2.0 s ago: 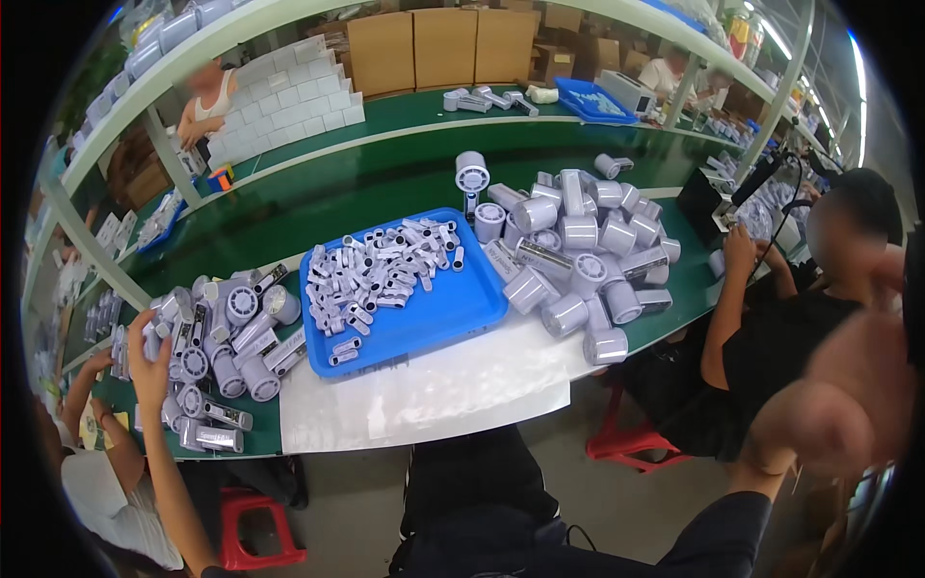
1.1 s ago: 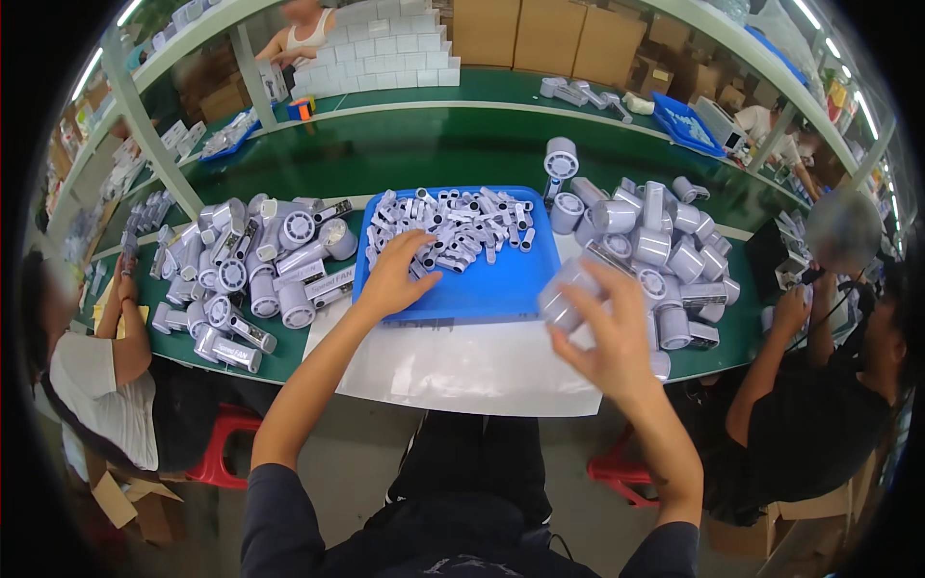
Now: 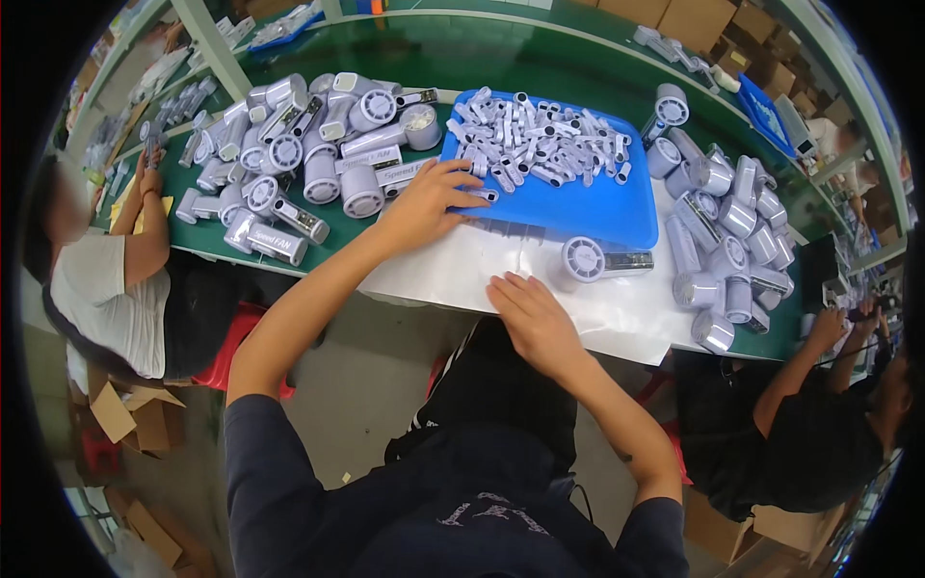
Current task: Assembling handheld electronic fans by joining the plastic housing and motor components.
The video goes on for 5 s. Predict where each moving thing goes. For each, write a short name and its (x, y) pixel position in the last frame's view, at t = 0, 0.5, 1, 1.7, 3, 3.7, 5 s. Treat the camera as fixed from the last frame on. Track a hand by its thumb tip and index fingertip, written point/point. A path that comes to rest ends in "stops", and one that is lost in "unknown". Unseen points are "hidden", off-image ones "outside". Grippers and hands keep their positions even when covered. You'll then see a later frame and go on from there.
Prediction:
lavender handheld fan: (600, 260) (600, 260) (600, 260) (592, 269) (549, 279) (552, 272) (558, 285)
left hand: (460, 216)/(484, 204) (453, 204)/(474, 192) (446, 215)/(458, 186) (572, 313)/(579, 256) (538, 293)/(550, 264) (544, 285)/(556, 260) (541, 296)/(557, 259)
right hand: (506, 318)/(494, 289) (511, 352)/(500, 327) (505, 352)/(496, 321) (541, 200)/(533, 193) (574, 284)/(569, 267) (584, 284)/(572, 265) (586, 291)/(593, 254)

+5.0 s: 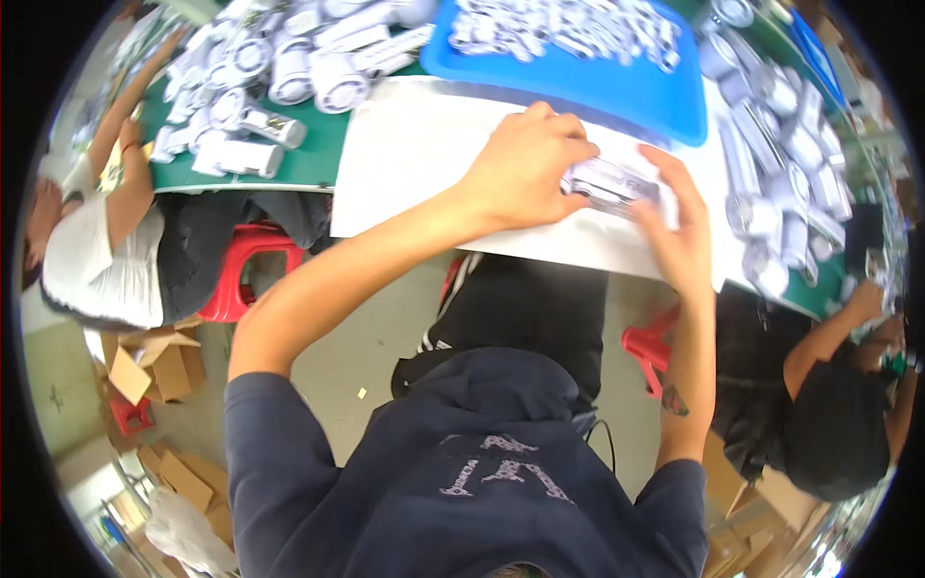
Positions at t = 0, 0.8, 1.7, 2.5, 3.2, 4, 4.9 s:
lavender handheld fan: (596, 185) (272, 235) (462, 162) (604, 197) (608, 199) (605, 193) (164, 146)
small grey sticker: hidden hidden (594, 118) (623, 198) (625, 195) (622, 194) hidden
left hand: (574, 197)/(596, 152) (250, 220)/(262, 199) (517, 182)/(522, 125) (613, 222)/(615, 183) (620, 226)/(621, 180) (620, 220)/(621, 184) (185, 150)/(174, 130)
right hand: (632, 196)/(644, 150) (376, 127)/(376, 123) (620, 121)/(654, 84) (627, 203)/(659, 156) (628, 201)/(664, 157) (647, 184)/(659, 140) (579, 167)/(572, 137)

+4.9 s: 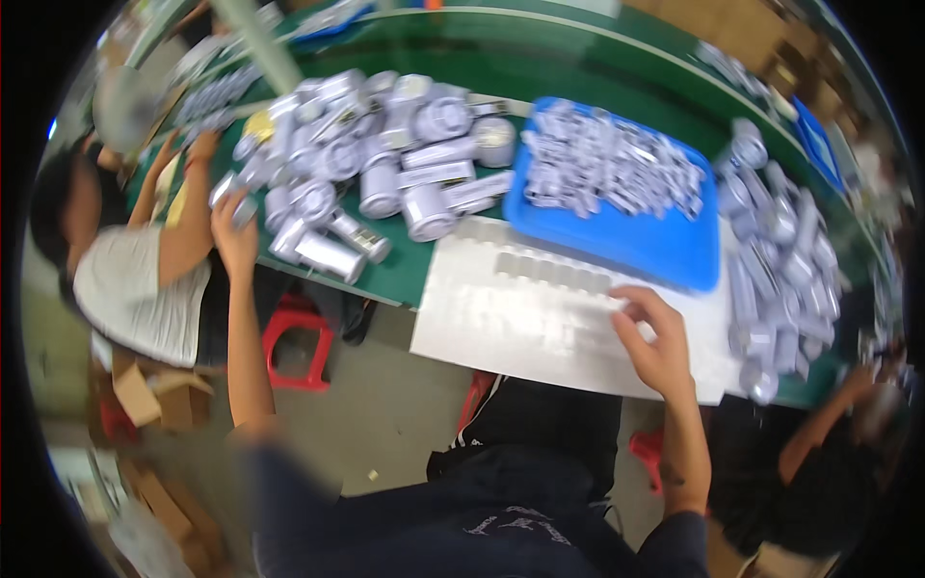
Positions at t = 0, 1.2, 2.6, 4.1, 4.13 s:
lavender handheld fan: (746, 315) (632, 358) (535, 285) (704, 359) (701, 359)
left hand: (252, 211)/(245, 186) (592, 410)/(613, 323) (526, 314)/(533, 285) (712, 372)/(734, 345) (708, 377)/(731, 350)
right hand: (620, 318)/(617, 294) (644, 400)/(657, 345) (716, 424)/(731, 408) (804, 204)/(797, 190) (793, 184)/(787, 171)

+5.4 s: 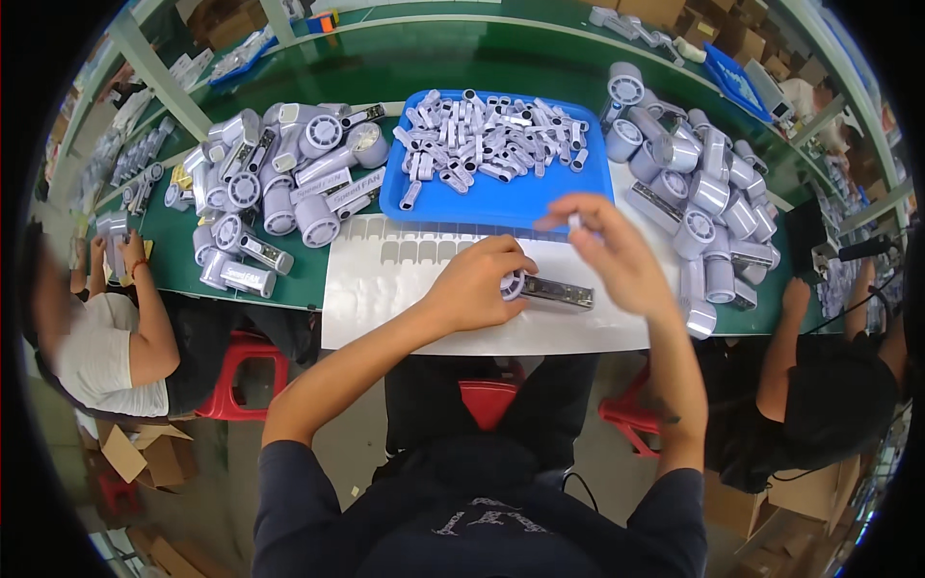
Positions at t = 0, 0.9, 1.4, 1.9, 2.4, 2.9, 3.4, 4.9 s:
lavender handheld fan: (541, 289) (545, 287) (539, 283) (536, 298) (539, 293) (275, 313) (294, 338) (534, 294)
small lavender handle cover: (575, 223) (559, 284) (553, 281) (546, 303) (549, 295) hidden hidden hidden
left hand: (523, 304)/(530, 276) (528, 299)/(539, 273) (528, 294)/(541, 269) (524, 310)/(535, 282) (528, 303)/(537, 271) (275, 317)/(273, 283) (293, 332)/(294, 302) (548, 309)/(547, 283)
right hand: (575, 228)/(555, 210) (567, 297)/(563, 277) (567, 292)/(559, 273) (549, 317)/(548, 275) (551, 308)/(553, 270) (420, 272)/(413, 252) (397, 255)/(397, 246) (555, 300)/(573, 279)

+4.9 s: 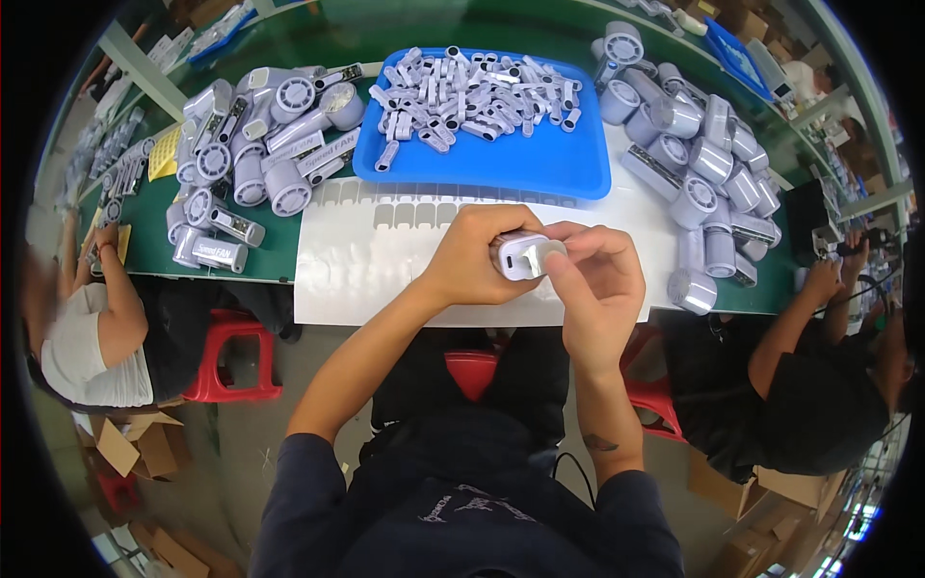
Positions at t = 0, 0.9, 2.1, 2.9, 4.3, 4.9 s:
lavender handheld fan: (523, 256) (531, 258) (531, 256) (505, 243) hidden hidden
lavender handheld fan: (675, 188) (675, 188) (675, 188) (675, 188) (678, 170) (505, 248)
small grey sticker: (542, 257) (544, 261) (543, 256) (515, 241) hidden hidden
left hand: (539, 272)/(538, 244) (553, 273)/(545, 242) (546, 270)/(542, 239) (517, 269)/(511, 235) (214, 200)/(195, 167) (500, 290)/(501, 224)
right hand: (547, 261)/(568, 238) (538, 271)/(568, 245) (535, 266)/(563, 247) (558, 218)/(536, 201) (672, 185)/(685, 157) (554, 266)/(556, 280)

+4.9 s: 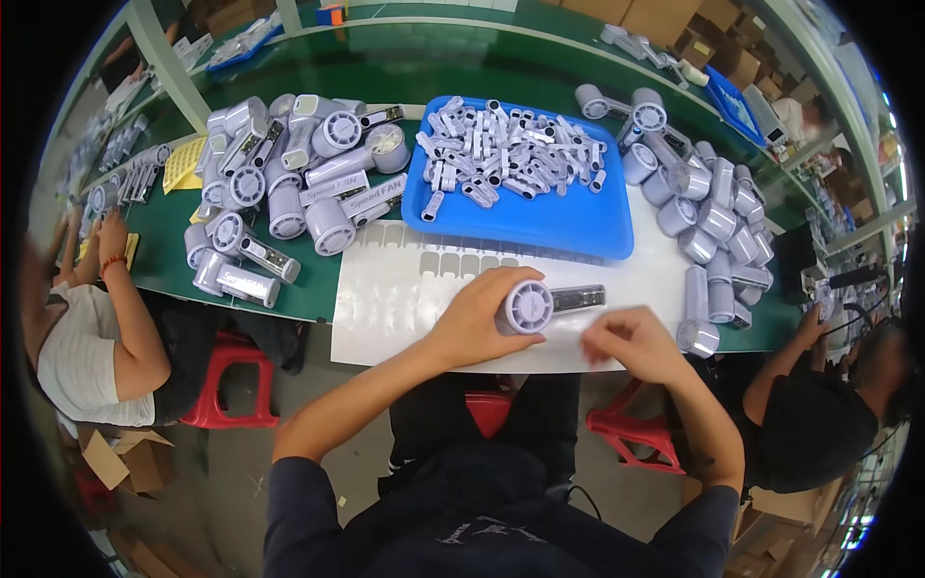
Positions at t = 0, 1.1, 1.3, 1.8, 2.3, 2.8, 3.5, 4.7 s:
small lavender handle cover: hidden (578, 275) (598, 291) (575, 272) (572, 292) (581, 292) (559, 305) (562, 291)
left hand: (539, 342)/(545, 284) (572, 298)/(574, 276) (583, 301)/(581, 283) (550, 310)/(554, 268) (544, 305)/(551, 279) (545, 307)/(554, 287) (541, 314)/(556, 283) (533, 302)/(543, 266)
right hand: (590, 322)/(589, 334) (594, 286)/(587, 267) (597, 303)/(589, 275) (579, 287)/(577, 254) (581, 301)/(572, 283) (576, 305)/(570, 281) (562, 317)/(570, 278) (574, 304)/(577, 269)

